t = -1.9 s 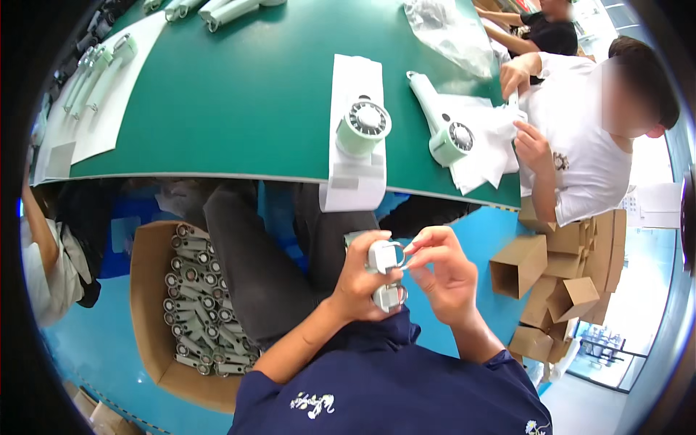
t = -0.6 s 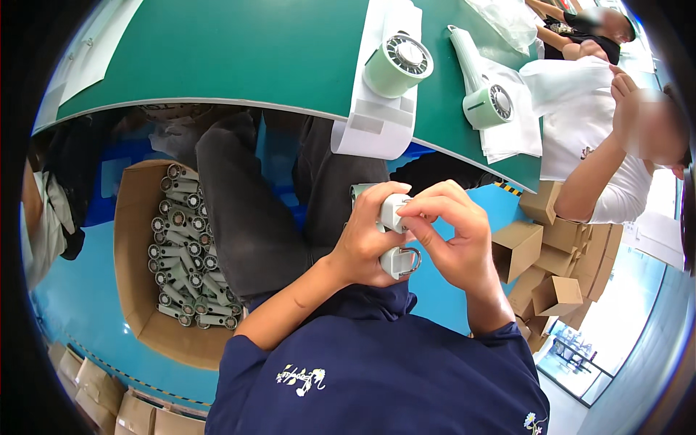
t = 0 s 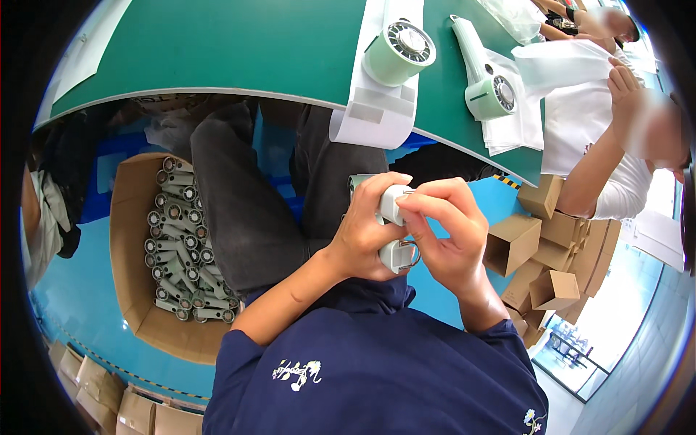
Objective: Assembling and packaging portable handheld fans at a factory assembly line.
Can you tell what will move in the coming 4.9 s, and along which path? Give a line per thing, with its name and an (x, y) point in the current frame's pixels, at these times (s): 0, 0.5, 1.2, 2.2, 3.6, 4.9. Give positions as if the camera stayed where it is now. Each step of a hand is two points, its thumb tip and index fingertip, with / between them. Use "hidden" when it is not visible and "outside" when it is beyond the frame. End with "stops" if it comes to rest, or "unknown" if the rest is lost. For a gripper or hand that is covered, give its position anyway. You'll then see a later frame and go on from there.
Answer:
mint green handheld fan: (393, 203) (394, 207) (385, 205) outside hidden outside
mint green handheld fan: (397, 256) (398, 258) (391, 258) outside hidden outside
mint green handheld fan: hidden hidden hidden hidden (243, 217) (348, 252)
left hand: (410, 255)/(412, 228) (412, 257)/(416, 230) (401, 254)/(408, 227) outside (236, 208)/(232, 230) (350, 234)/(377, 246)
right hand: (405, 208)/(403, 199) (404, 215)/(402, 200) (391, 205)/(395, 165) (428, 121)/(425, 118) (521, 149)/(525, 134) (368, 292)/(365, 286)

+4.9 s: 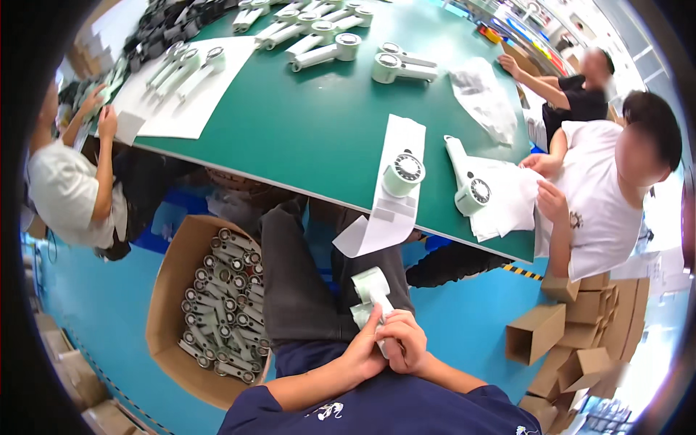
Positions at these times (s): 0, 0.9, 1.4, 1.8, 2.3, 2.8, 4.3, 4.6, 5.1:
mint green handheld fan: (373, 289) (409, 267) (408, 272) (405, 265) (402, 285) (386, 282) (391, 242) stops
mint green handheld fan: (368, 320) (386, 296) (385, 304) (398, 325) (404, 332) (385, 320) (382, 281) stops
left hand: (371, 306)/(392, 318) (393, 308)/(392, 285) (396, 314)/(391, 297) (419, 336)/(412, 316) (417, 333)/(420, 311) (403, 319)/(410, 292) (391, 289)/(408, 257) stops
right hand: (379, 342)/(376, 336) (437, 274)/(425, 265) (427, 256)/(408, 251) (418, 247)/(405, 236) (409, 268)/(400, 248) (391, 229)/(398, 212) (399, 228)/(403, 216) (397, 232)/(401, 219) (400, 230)/(404, 223)

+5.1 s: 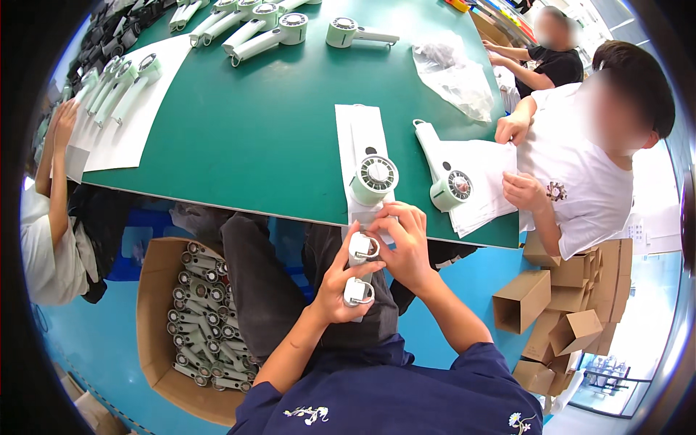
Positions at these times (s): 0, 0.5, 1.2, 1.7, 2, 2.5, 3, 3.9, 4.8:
mint green handheld fan: (362, 248) (363, 248) (375, 282) (377, 281) (388, 281) (377, 284) (377, 286) (360, 284) (381, 283)
mint green handheld fan: (357, 293) (358, 292) (379, 320) (384, 319) (395, 319) (386, 321) (387, 323) (367, 319) (382, 322)
left hand: (369, 299)/(383, 267) (370, 301)/(383, 268) (388, 321)/(393, 295) (393, 320)/(396, 293) (400, 320)/(404, 292) (395, 321)/(396, 296) (396, 322)/(395, 300) (381, 321)/(388, 298) (399, 322)/(397, 295)
right hand: (372, 234)/(376, 227) (386, 240)/(389, 237) (387, 289)/(390, 281) (384, 286)/(388, 279) (392, 286)/(395, 278) (386, 288)/(390, 280) (385, 288)/(391, 283) (380, 289)/(384, 283) (388, 331)/(390, 324)

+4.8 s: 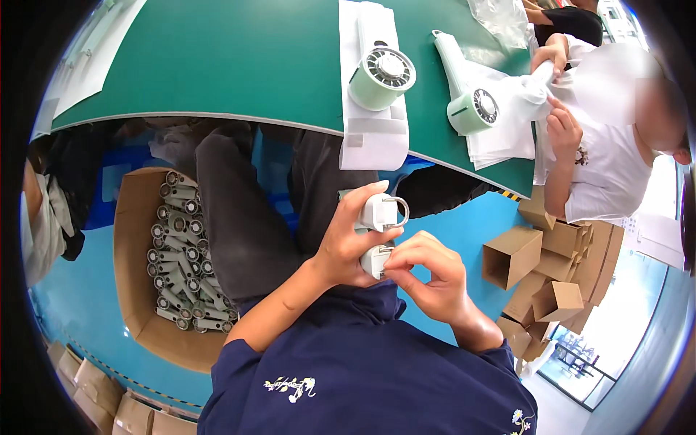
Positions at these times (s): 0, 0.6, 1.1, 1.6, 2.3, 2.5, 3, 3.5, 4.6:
mint green handheld fan: (380, 212) (381, 212) (382, 211) (381, 210) (381, 214) (385, 219) (297, 197) outside hidden
mint green handheld fan: (377, 261) (375, 264) (374, 264) (373, 262) (376, 264) (377, 268) (308, 271) outside outside
left hand: (397, 262)/(398, 228) (398, 264)/(399, 230) (396, 263)/(401, 230) (393, 259)/(400, 229) (392, 260)/(399, 231) (394, 263)/(397, 238) (329, 255)/(340, 220) outside (205, 256)/(204, 258)
right hand: (386, 273)/(389, 265) (384, 272)/(386, 266) (384, 273)/(386, 265) (382, 268)/(380, 258) (379, 270)/(399, 231) (379, 266)/(394, 220) (389, 235)/(387, 203) (332, 218)/(337, 203) (374, 180)/(377, 174)

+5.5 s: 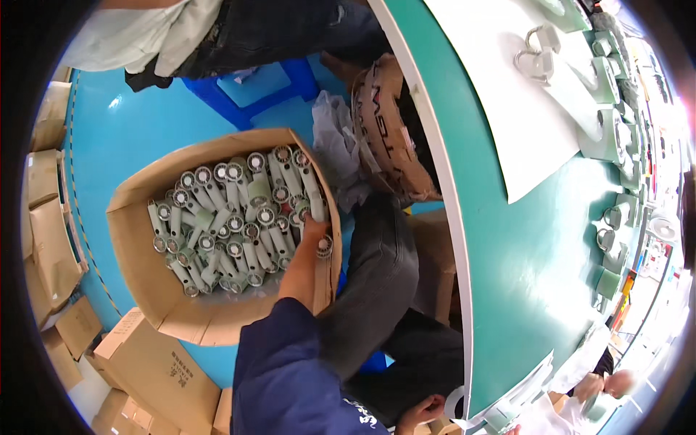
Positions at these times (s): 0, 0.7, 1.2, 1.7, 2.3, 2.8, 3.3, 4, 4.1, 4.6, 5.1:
mint green handheld fan: (315, 204) (293, 215) (359, 417) outside outside (401, 420) (409, 415) (408, 416) (409, 417) (406, 413) (400, 417)
mint green handheld fan: (324, 244) (299, 250) (331, 415) (355, 434) (363, 434) (358, 428) (362, 419) (365, 418) (365, 419) stops
left hand: (330, 216)/(308, 211) (304, 227)/(301, 221) (339, 433)/(362, 430) outside outside outside outside/(408, 433) outside/(407, 434) outside (381, 431)/(405, 431) (376, 432)/(397, 433)
right hand: (432, 396)/(432, 397) (425, 387)/(425, 386) outside outside outside (438, 427)/(458, 426) (451, 395)/(464, 401) (453, 394)/(464, 403) (452, 393)/(464, 401) (452, 395)/(459, 402) (448, 421)/(453, 425)

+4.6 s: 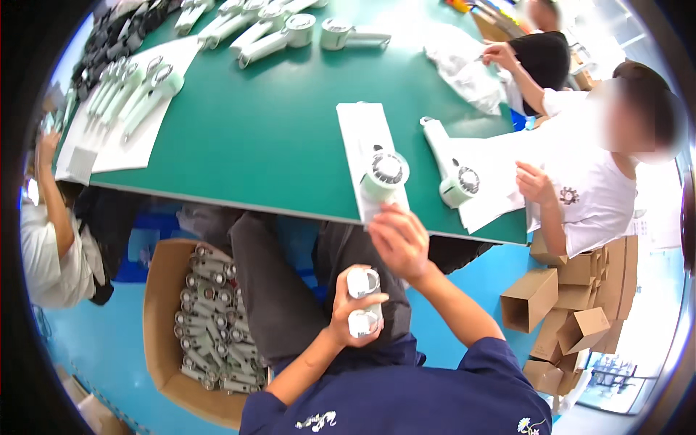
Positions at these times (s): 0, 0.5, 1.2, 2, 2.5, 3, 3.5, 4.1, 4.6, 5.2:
mint green handheld fan: (362, 282) (375, 292) (392, 284) (391, 284) (394, 281) (394, 281) (395, 281) (409, 280) (399, 282) (405, 277)
mint green handheld fan: (362, 323) (374, 330) (392, 325) (391, 325) (394, 321) (393, 321) (395, 320) (409, 318) (399, 321) (399, 318)
left hand: (378, 319)/(384, 296) (386, 326)/(395, 307) (399, 325)/(413, 299) (401, 324)/(412, 298) (404, 321)/(413, 296) (404, 320)/(411, 297) (405, 319)/(413, 295) (412, 321)/(418, 298) (407, 321)/(413, 297) (411, 320)/(417, 293)
right hand: (372, 228)/(374, 224) (396, 247)/(401, 243) (419, 290)/(418, 285) (414, 293)/(414, 288) (413, 291)/(418, 284) (412, 288)/(417, 283) (412, 286)/(417, 280) (421, 286)/(426, 281) (422, 281)/(428, 275) (417, 322)/(421, 319)

